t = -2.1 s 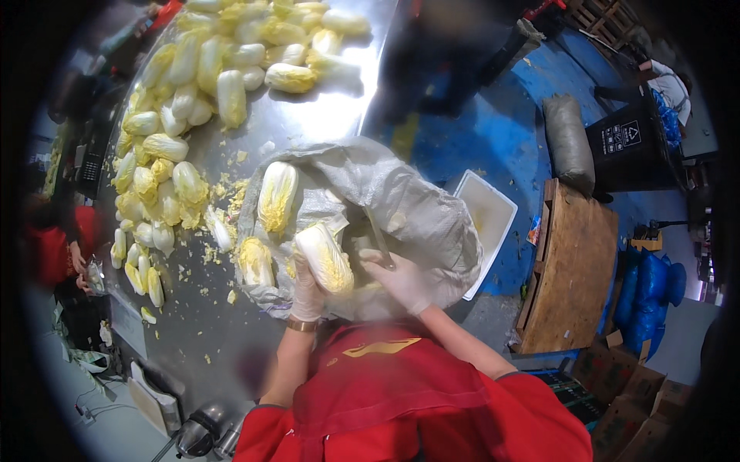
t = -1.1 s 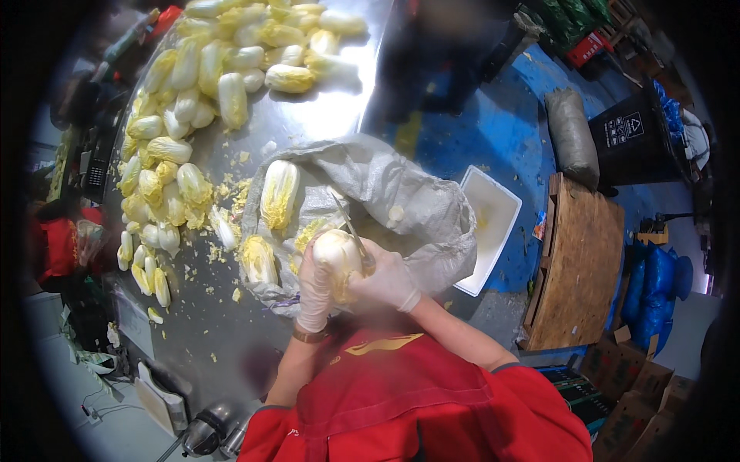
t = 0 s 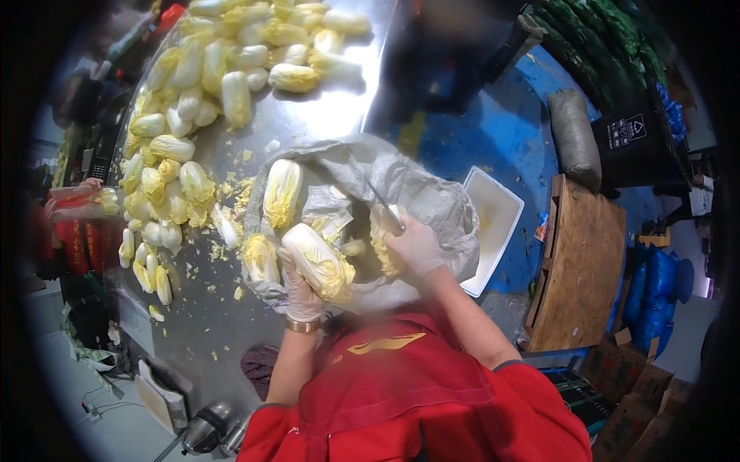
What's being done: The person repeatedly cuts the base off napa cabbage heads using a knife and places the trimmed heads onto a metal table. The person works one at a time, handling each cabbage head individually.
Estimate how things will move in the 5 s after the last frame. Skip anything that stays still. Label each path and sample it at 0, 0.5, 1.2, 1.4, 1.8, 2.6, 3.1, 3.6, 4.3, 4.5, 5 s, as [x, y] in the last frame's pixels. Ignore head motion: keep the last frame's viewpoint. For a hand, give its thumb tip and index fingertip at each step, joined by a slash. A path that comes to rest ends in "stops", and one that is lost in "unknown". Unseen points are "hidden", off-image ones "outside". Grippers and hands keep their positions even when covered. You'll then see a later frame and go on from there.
kitchen knife: [385, 206] [349, 242] [357, 225] [363, 220] [357, 248] [360, 216] [338, 227] [386, 208] [377, 213] [425, 251] [383, 242]
napa cabbage head: [317, 262] [323, 259] [333, 255] [330, 257] [330, 257] [325, 271] [337, 261] [327, 269] [338, 249] [328, 245] [326, 254]
right hand: [385, 233]/[396, 224] [350, 267]/[348, 251] [364, 250]/[368, 233] [371, 246]/[376, 228] [345, 264]/[349, 238] [365, 242]/[369, 226] [346, 258]/[350, 229] [385, 237]/[386, 223] [358, 266]/[366, 249] [371, 289]/[380, 281] [359, 263]/[366, 237]

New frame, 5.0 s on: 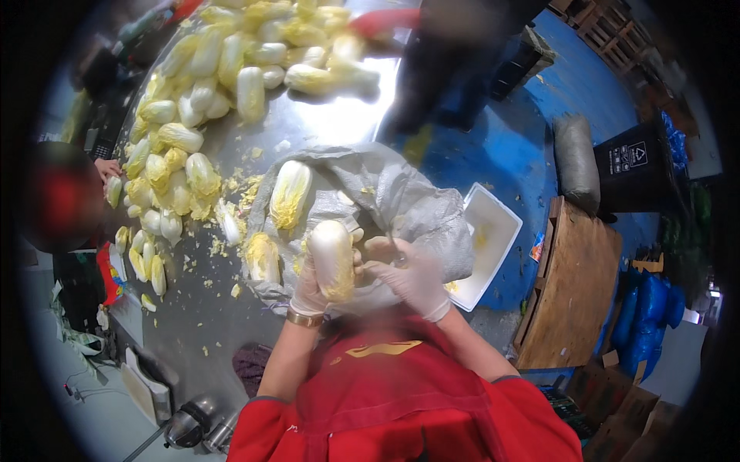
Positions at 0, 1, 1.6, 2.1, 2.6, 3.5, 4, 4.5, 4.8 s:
kitchen knife: [391, 252] [372, 234] [397, 213] [361, 261] [369, 243] [356, 222] [372, 240] [309, 243] [322, 225]
napa cabbage head: [332, 259] [337, 247] [315, 268] [323, 264] [303, 255] [312, 264] [269, 272] [277, 261] [284, 279]
left hand: [299, 243]/[350, 229] [351, 252]/[334, 228] [290, 245]/[325, 239] [295, 246]/[330, 235] [272, 244]/[301, 224] [287, 245]/[322, 229] [273, 257]/[282, 239] [277, 241]/[288, 233] [255, 255]/[302, 233]
right hand: [365, 270]/[374, 245] [352, 282]/[365, 268] [383, 252]/[391, 231] [341, 280]/[353, 257] [353, 284]/[358, 278] [346, 255]/[346, 236] [371, 265]/[371, 253] [316, 279]/[315, 250] [317, 273]/[319, 254]

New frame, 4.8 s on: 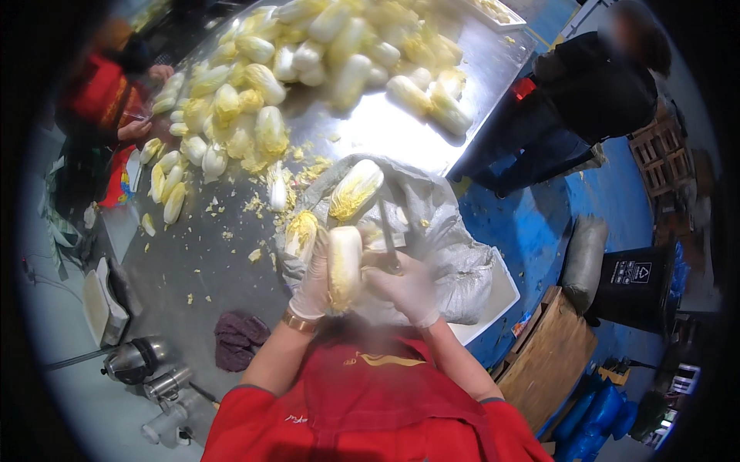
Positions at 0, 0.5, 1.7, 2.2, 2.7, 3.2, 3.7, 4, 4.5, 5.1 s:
kitchen knife: [386, 231] [380, 232] [427, 255] [426, 246] [423, 276] [415, 251] [381, 285] [379, 284] stops
napa cabbage head: [343, 266] [360, 266] [326, 254] [190, 216] [184, 222] stops
napa cabbage head: [272, 131] [272, 131] [272, 131] [272, 131] [269, 125] [379, 245] [399, 275] stops
left hand: [315, 231]/[362, 231] [355, 258]/[369, 246] [293, 226]/[332, 220] [176, 213]/[184, 209] [284, 123]/[262, 129] [377, 242]/[377, 218] [394, 305]/[390, 260] stops
right hand: [365, 273]/[370, 256] [360, 280]/[374, 260] [414, 281]/[430, 269] [424, 277]/[430, 266] [419, 301]/[423, 289] [419, 286]/[425, 269] [412, 312]/[407, 288] [407, 309]/[410, 291] stops

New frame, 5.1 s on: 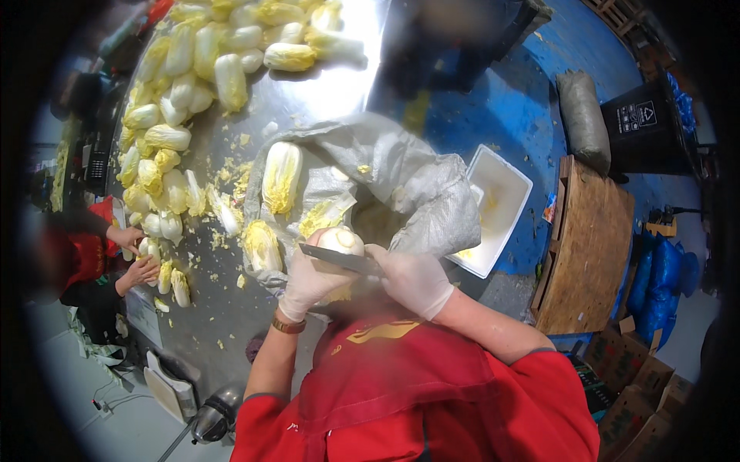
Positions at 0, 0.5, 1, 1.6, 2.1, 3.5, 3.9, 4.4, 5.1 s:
kitchen knife: [338, 259] [331, 246] [365, 207] [355, 191] [446, 156] [352, 210] [357, 210] [368, 205] [370, 190]
napa cabbage head: [339, 248] [333, 249] [329, 241] [306, 236] [342, 243] [330, 248] [343, 256] [347, 256] [342, 244]
white woven sack: [372, 196] [372, 196] [372, 196] [372, 196] [376, 200] [387, 202] stops
left hand: [362, 273]/[343, 235] [351, 261]/[328, 235] [356, 251]/[320, 214] [303, 236]/[296, 205] [360, 245]/[346, 224] [334, 254]/[323, 204] [317, 243]/[337, 211] [321, 246]/[344, 216] [350, 231]/[331, 212]
right hand: [381, 270]/[371, 250] [374, 257]/[373, 255] [386, 226]/[384, 223] [357, 217]/[363, 207] [444, 186]/[458, 186] [345, 258]/[346, 229] [352, 260]/[349, 243] [356, 252]/[357, 227] [364, 231]/[367, 218]

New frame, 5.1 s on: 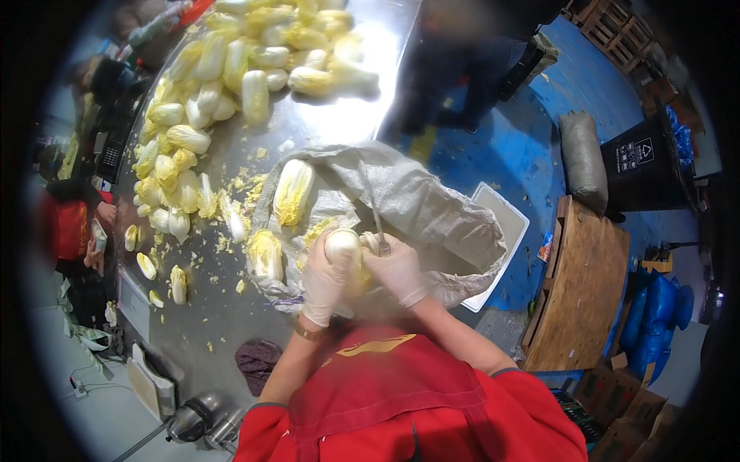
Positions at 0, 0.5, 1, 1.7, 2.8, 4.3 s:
kitchen knife: [373, 211] [359, 224] [368, 228] [359, 223] [346, 230] [363, 226]
left hand: [352, 246]/[335, 229] [338, 266]/[333, 232] [362, 244]/[332, 226] [323, 255]/[345, 238] [342, 247]/[333, 229] [351, 263]/[354, 240]
right hand: [364, 249]/[368, 238] [360, 266]/[359, 248] [367, 255]/[371, 239] [359, 258]/[360, 245] [353, 263]/[358, 242] [357, 277]/[367, 260]

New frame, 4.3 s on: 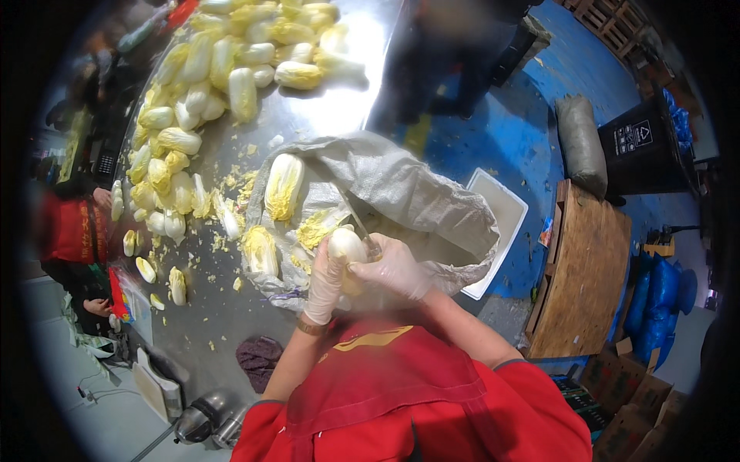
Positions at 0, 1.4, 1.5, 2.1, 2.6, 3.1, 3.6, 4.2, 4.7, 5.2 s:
kitchen knife: [355, 217] [391, 219] [377, 200] [315, 257] [382, 221] [389, 235] [388, 230] [371, 242] [377, 237] [337, 256]
napa cabbage head: [347, 253] [304, 252] [299, 253] [267, 246] [188, 281] [134, 243] stops
napa cabbage head: [182, 192] [182, 192] [182, 192] [182, 192] [182, 192] [179, 191] [196, 231] [147, 256] [291, 222] [330, 236]
left hand: [343, 255]/[347, 231] [287, 238]/[318, 229] [282, 237]/[316, 227] [279, 235]/[296, 226] [177, 274]/[182, 271] [200, 182]/[187, 197] [204, 231]/[209, 231] [151, 268]/[158, 253] [328, 246]/[311, 202] [352, 268]/[327, 225]
right hand: [350, 269]/[361, 251] [375, 246]/[386, 218] [379, 243]/[395, 211] [332, 277]/[333, 261] [392, 251]/[391, 229] [396, 260]/[395, 243] [399, 254]/[396, 240] [381, 265]/[378, 248] [376, 245]/[367, 226] [377, 267]/[368, 246]

